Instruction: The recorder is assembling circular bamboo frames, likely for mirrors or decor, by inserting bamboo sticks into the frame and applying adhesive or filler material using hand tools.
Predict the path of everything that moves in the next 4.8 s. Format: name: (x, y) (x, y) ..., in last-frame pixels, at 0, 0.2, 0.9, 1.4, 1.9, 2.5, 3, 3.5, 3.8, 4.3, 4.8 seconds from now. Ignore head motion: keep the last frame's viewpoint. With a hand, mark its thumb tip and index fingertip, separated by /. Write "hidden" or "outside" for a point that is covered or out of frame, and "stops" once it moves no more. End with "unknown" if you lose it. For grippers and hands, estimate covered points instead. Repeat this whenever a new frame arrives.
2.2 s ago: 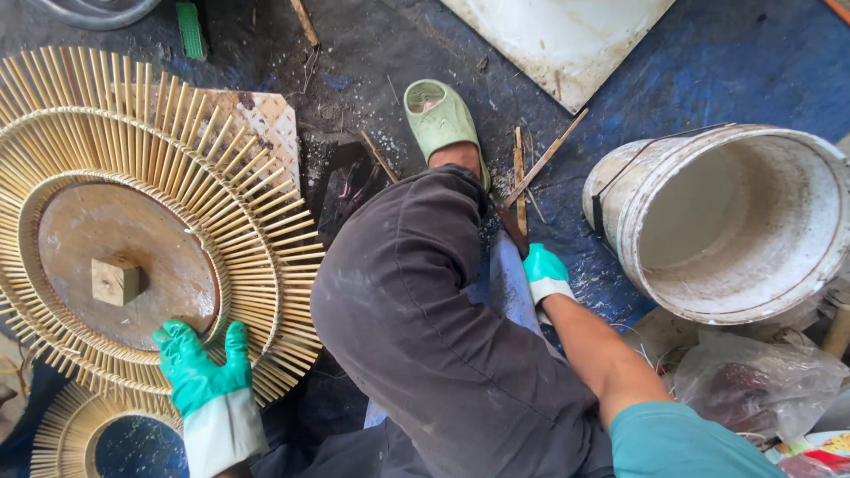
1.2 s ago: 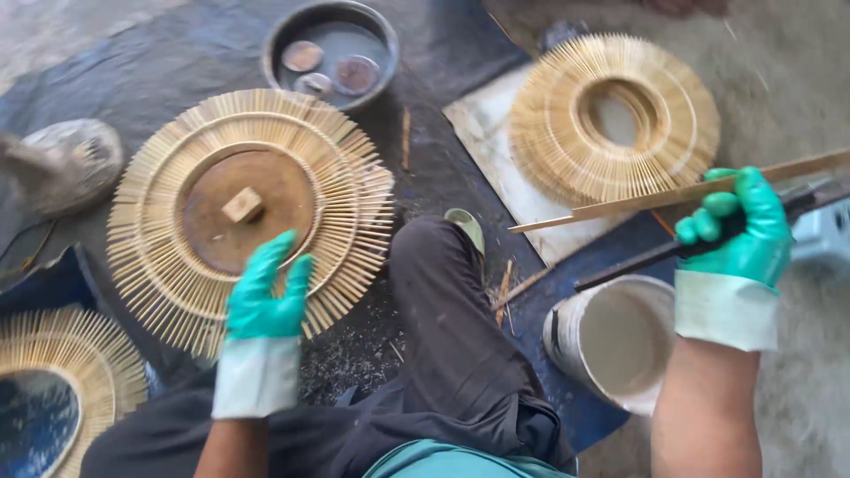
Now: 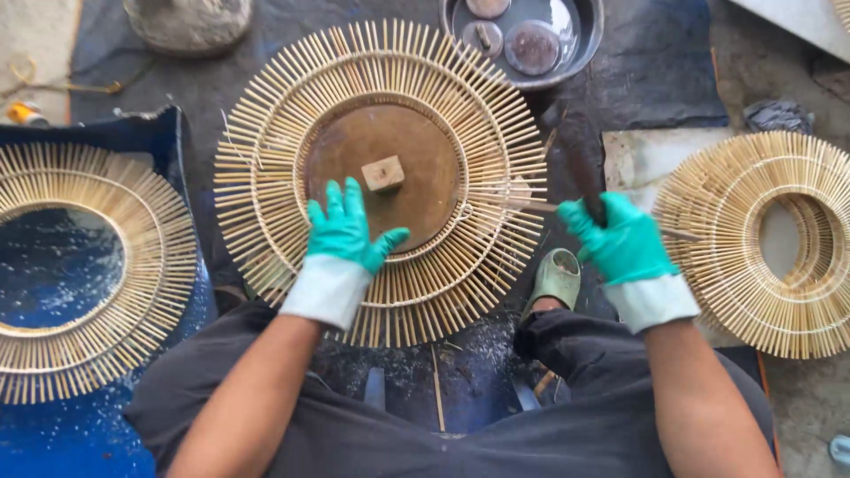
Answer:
round bamboo spoke frame on wooden disc: (381, 181) (377, 172) (388, 161) (392, 159) (393, 158) (396, 155) (395, 152) (397, 155) (405, 166) (412, 157) (408, 158)
long dark metal knife: (588, 189) (615, 165) (579, 187) (599, 181) (586, 188) (593, 183) (597, 272) (542, 323) (651, 233) (607, 218) (608, 226)
flat notched bamboo stick: (584, 216) (604, 200) (589, 226) (599, 219) (596, 226) (597, 222) (584, 238) (533, 271) (606, 227) (594, 227) (594, 233)
left hand: (406, 236)/(352, 182) (391, 231)/(344, 170) (406, 228)/(356, 160) (404, 219)/(360, 152) (388, 220)/(367, 148) (408, 224)/(373, 150) (410, 218)/(372, 149) (406, 221)/(376, 150) (390, 212)/(383, 155) (415, 229)/(381, 152) (413, 228)/(380, 150)
right hand: (562, 216)/(577, 219) (587, 192)/(598, 199) (560, 211)/(574, 219) (573, 204)/(583, 213) (569, 213)/(580, 219) (572, 210)/(585, 221) (589, 249)/(558, 258) (545, 272)/(507, 281) (626, 222)/(613, 229) (580, 213)/(590, 224) (580, 220)/(587, 235)

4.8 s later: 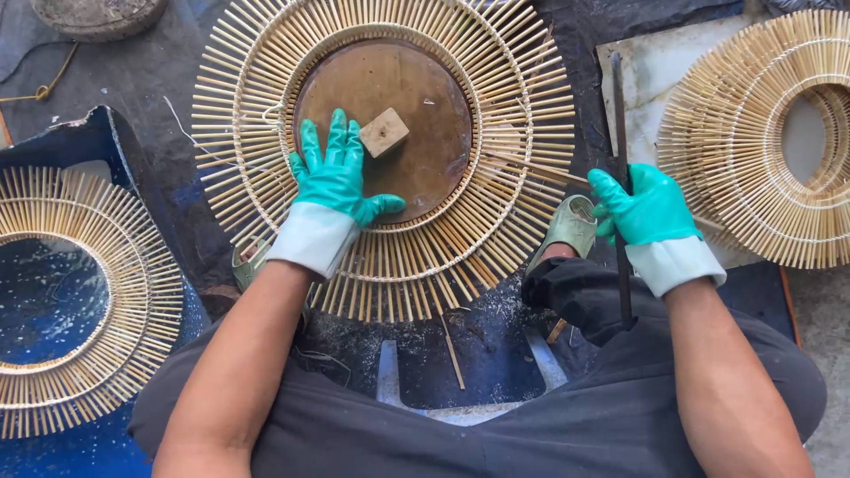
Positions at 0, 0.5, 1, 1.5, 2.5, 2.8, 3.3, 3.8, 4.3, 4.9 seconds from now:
long dark metal knife: (622, 183) (593, 215) (684, 263) (648, 265) (620, 203) (637, 217) (614, 186) (665, 249) (663, 266) (676, 253)
flat notched bamboo stick: (600, 186) (577, 222) (577, 223) (533, 233) (580, 201) (586, 215) (595, 196) (589, 237) (560, 245) (585, 221)
left hand: (401, 210)/(348, 123) (413, 202)/(344, 130) (410, 201)/(348, 129) (407, 201)/(348, 128) (407, 209)/(351, 135) (403, 212)/(357, 134) (408, 218)/(355, 140) (408, 216)/(352, 137) (402, 220)/(356, 135) (398, 226)/(357, 143)
right hand: (590, 180)/(597, 194) (564, 204)/(570, 217) (610, 217)/(597, 200) (566, 231)/(556, 219) (597, 192)/(591, 198) (605, 209)/(590, 222) (577, 190)/(599, 192) (598, 219)/(602, 207) (574, 232)/(571, 216) (583, 227)/(586, 210)

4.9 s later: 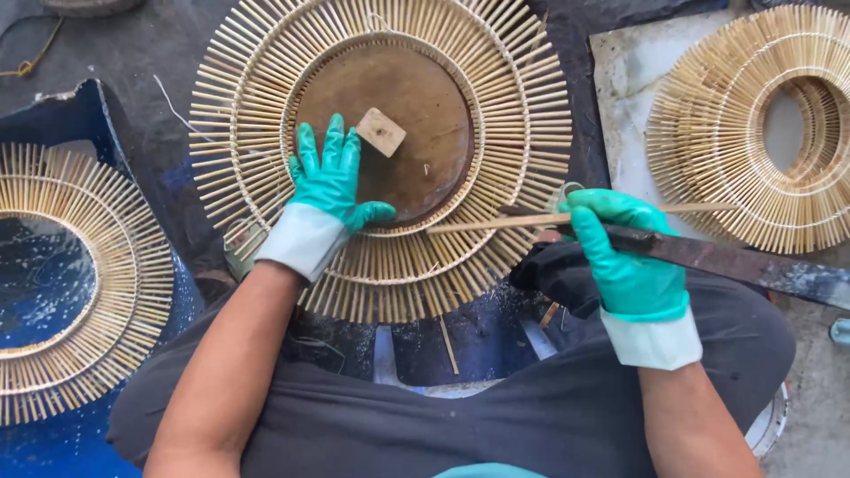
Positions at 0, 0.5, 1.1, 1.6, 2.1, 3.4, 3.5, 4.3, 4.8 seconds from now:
round bamboo spoke frame on wooden disc: (381, 135) (379, 140) (375, 139) (373, 139) (374, 137) (366, 142) (365, 140) (355, 131) (353, 132)
long dark metal knife: (671, 250) (672, 232) (609, 180) (665, 207) (672, 222) (608, 161) (605, 161) (630, 149) (605, 150)
flat notched bamboo stick: (582, 216) (579, 213) (587, 193) (563, 193) (565, 208) (582, 175) (582, 179) (598, 166) (583, 171)
left hand: (391, 218)/(349, 133) (391, 219)/(350, 136) (398, 226)/(352, 138) (401, 225)/(349, 135) (391, 223)/(347, 132) (388, 218)/(334, 129) (386, 218)/(335, 128) (370, 193)/(315, 106) (372, 195)/(316, 103)
right hand: (580, 223)/(583, 205) (595, 208)/(595, 195) (574, 181)/(585, 189) (603, 188)/(594, 186) (592, 198)/(578, 189) (570, 167)/(584, 170) (564, 169)/(576, 174) (585, 154)/(597, 162) (566, 159)/(579, 162)

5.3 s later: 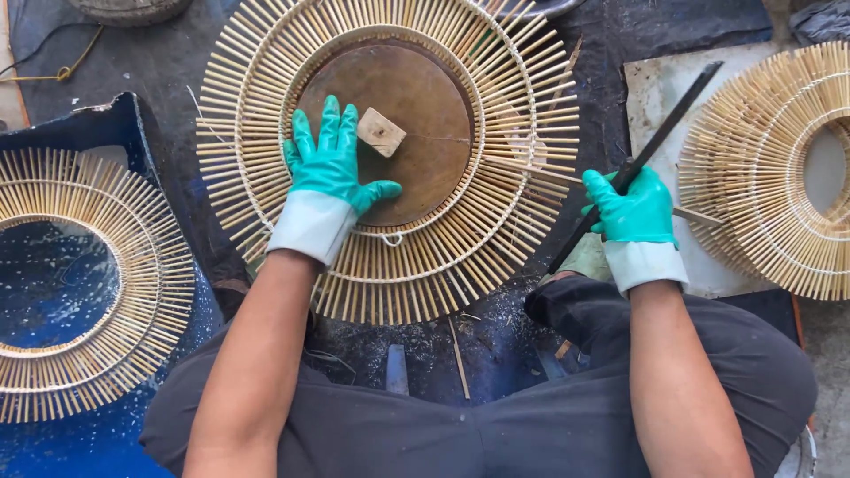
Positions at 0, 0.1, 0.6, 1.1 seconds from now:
round bamboo spoke frame on wooden disc: (385, 131) (388, 133) (375, 132) (368, 136)
long dark metal knife: (631, 170) (631, 171) (612, 261) (554, 319)
flat notched bamboo stick: (608, 190) (608, 193) (599, 225) (557, 278)
right hand: (592, 175)/(606, 184) (589, 177)/(602, 183) (615, 209)/(583, 207) (544, 267)/(508, 262)

